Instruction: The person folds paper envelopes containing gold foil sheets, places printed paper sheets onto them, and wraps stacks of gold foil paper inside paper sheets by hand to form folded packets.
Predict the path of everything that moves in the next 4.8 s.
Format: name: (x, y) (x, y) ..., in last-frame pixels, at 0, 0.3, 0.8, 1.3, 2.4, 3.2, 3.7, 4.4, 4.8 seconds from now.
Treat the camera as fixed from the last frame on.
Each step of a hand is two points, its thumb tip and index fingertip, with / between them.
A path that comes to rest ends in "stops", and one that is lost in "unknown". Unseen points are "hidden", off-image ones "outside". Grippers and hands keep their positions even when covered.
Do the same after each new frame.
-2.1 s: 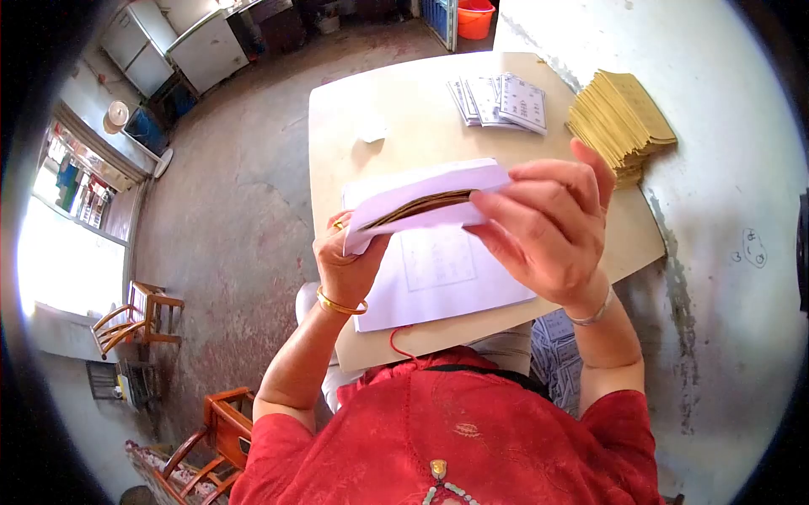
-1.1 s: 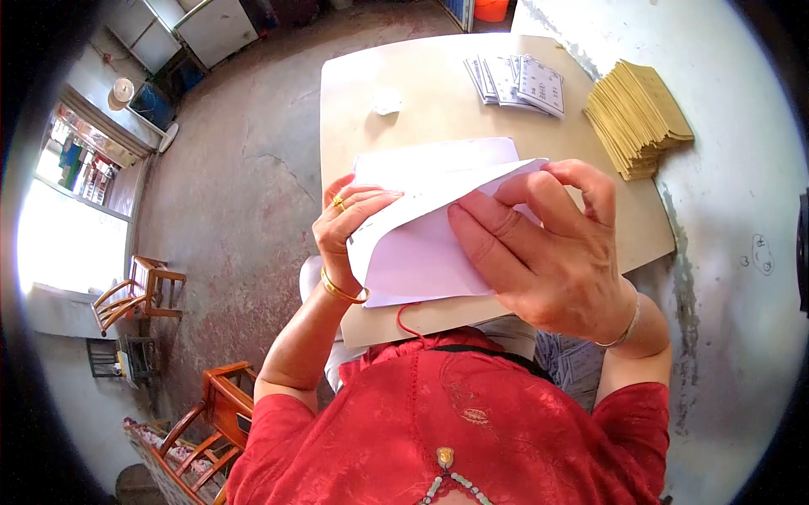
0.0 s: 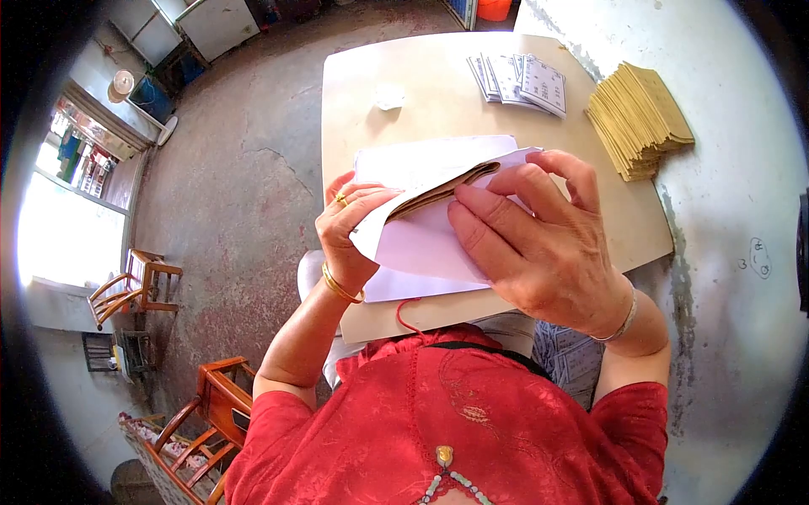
white printed paper packet: (427, 215) (426, 213) (421, 211) (422, 211) (443, 209) (434, 199) (432, 179) (437, 182) (432, 186)
left hand: (399, 207)/(397, 195) (394, 208)/(394, 196) (395, 207)/(392, 196) (396, 209)/(394, 200) (407, 216)/(411, 206) (412, 221)/(415, 214) (418, 216)/(415, 205) stops
right hand: (484, 249)/(476, 211) (481, 252)/(468, 206) (477, 246)/(457, 197) (477, 247)/(459, 202) (504, 222)/(505, 210) (488, 215)/(475, 205) (472, 224)/(455, 210) (435, 236)/(426, 223) (426, 242)/(424, 231)

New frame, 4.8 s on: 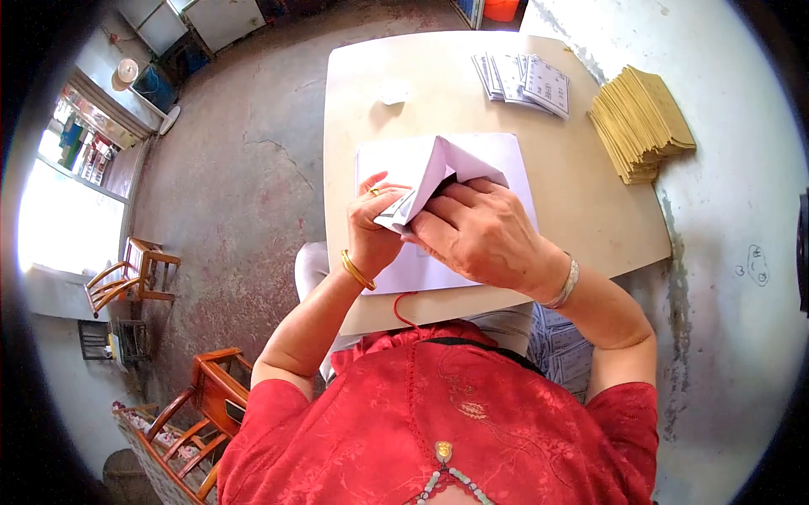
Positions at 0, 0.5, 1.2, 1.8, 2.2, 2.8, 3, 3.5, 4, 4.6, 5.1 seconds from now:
white printed paper packet: (432, 179) (434, 186) (444, 248) (441, 256) (444, 261) (448, 270) (446, 266) (450, 250) (452, 254) (447, 270) (451, 253)
left hand: (421, 211)/(419, 200) (413, 210)/(416, 196) (433, 255)/(437, 236) (435, 271)/(440, 255) (435, 270)/(442, 253) (432, 279)/(440, 262) (432, 272)/(441, 254) (436, 257)/(443, 236) (431, 256)/(449, 209) (425, 240)/(414, 234) (413, 211)/(407, 200)
right hand: (424, 233)/(423, 223) (468, 185)/(464, 133) (498, 230)/(463, 213) (475, 217)/(472, 207) (463, 247)/(455, 238) (498, 269)/(486, 264) (493, 258)/(499, 259) (501, 246)/(501, 236) (486, 241)/(507, 240) (473, 250)/(490, 247) (484, 230)/(487, 192)

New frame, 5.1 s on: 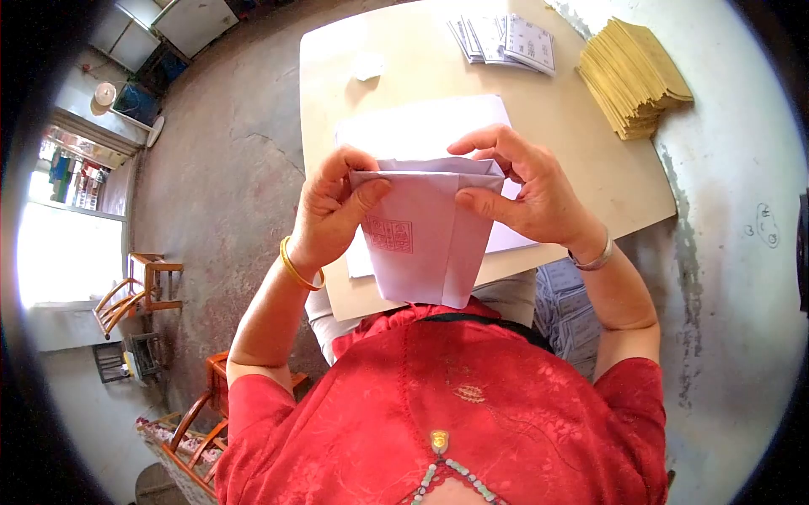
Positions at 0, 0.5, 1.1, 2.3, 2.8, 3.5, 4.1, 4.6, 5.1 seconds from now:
white printed paper packet: (427, 227) (423, 227) (414, 206) (436, 143) (407, 138) (414, 191) (413, 187) (412, 182) (405, 193)
left hand: (384, 186)/(375, 175) (401, 180)/(395, 123) (422, 157)/(427, 157) (417, 196)/(419, 185) (379, 174)/(378, 168) (376, 189)/(383, 170) (376, 194)/(384, 174) stops
right hand: (459, 198)/(459, 156) (449, 190)/(452, 175) (464, 199)/(462, 183) (449, 182)/(441, 168) (509, 145)/(527, 102) (477, 214)/(452, 190) (456, 227)/(434, 194) (450, 249)/(435, 192) (431, 236)/(427, 208)

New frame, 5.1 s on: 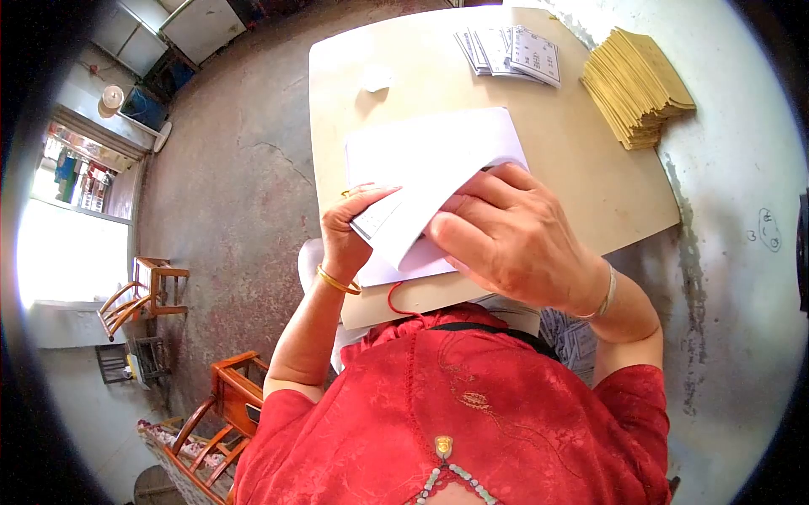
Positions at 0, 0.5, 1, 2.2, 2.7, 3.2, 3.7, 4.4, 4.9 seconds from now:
white printed paper packet: (417, 205) (422, 200) (416, 182) (412, 183) (427, 179) (419, 180) (422, 195) (444, 253) (444, 257)
left hand: (391, 210)/(397, 191) (393, 209)/(402, 200) (395, 209)/(396, 197) (399, 212)/(402, 198) (405, 215)/(408, 205) (406, 212)/(407, 203) (407, 223)/(406, 212) (417, 262)/(421, 245) (418, 259)/(423, 243)
right hand: (444, 247)/(441, 220) (432, 239)/(427, 214) (444, 200)/(450, 190) (431, 201)/(438, 193) (422, 230)/(416, 214) (426, 218)/(426, 198) (483, 197)/(479, 178) (444, 209)/(433, 210) (444, 214)/(454, 211)

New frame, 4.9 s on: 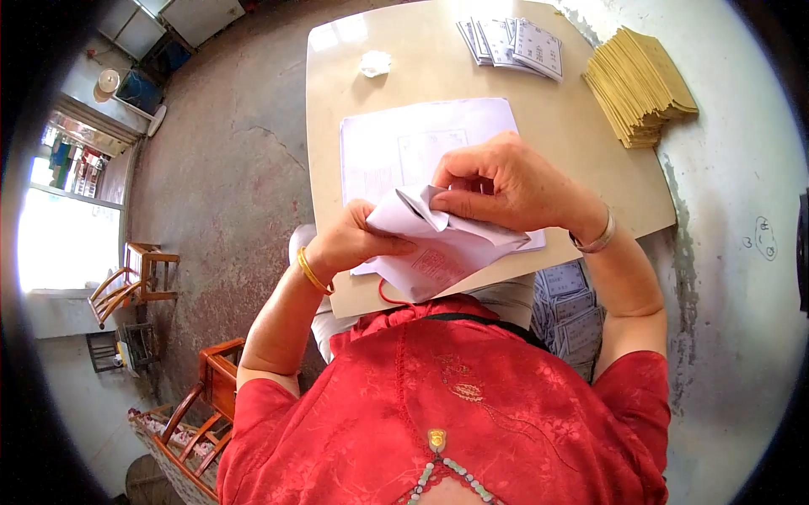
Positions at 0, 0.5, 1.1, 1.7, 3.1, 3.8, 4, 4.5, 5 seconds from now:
white printed paper packet: (440, 246) (435, 241) (446, 241) (446, 248) (438, 167) (431, 162) (431, 164) (430, 165) (436, 170)
left hand: (412, 248)/(418, 231) (412, 249)/(418, 234) (412, 249)/(419, 238) (418, 257)/(424, 248) (419, 242)/(428, 222) (451, 235)/(468, 208) stops
right hand: (442, 202)/(452, 200) (443, 202)/(456, 190) (480, 238)/(494, 232) (497, 247)/(495, 256) (470, 207)/(459, 186) (411, 123)/(413, 120) (408, 124)/(414, 121) (401, 130)/(418, 130) (397, 129)/(417, 133)

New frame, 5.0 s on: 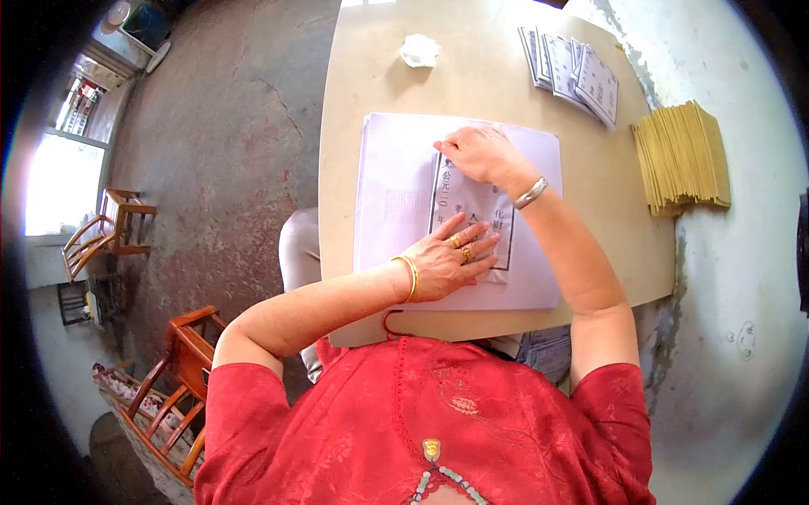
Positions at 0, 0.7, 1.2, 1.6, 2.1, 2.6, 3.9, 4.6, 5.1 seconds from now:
white printed paper packet: (471, 210) (469, 210) (468, 210) (465, 206) (465, 195) (595, 180) (601, 68) stops
thin bundle of gold foil sheets: hidden hidden hidden hidden hidden hidden (719, 152) (562, 168) (471, 219)
right hand: (436, 147)/(455, 154) (446, 196)/(436, 149) (444, 197)/(437, 147) (519, 203)/(519, 202) (502, 252)/(514, 224) (641, 225)/(640, 208) (723, 179)/(725, 176) (594, 193)/(597, 182) (467, 277)/(487, 227)

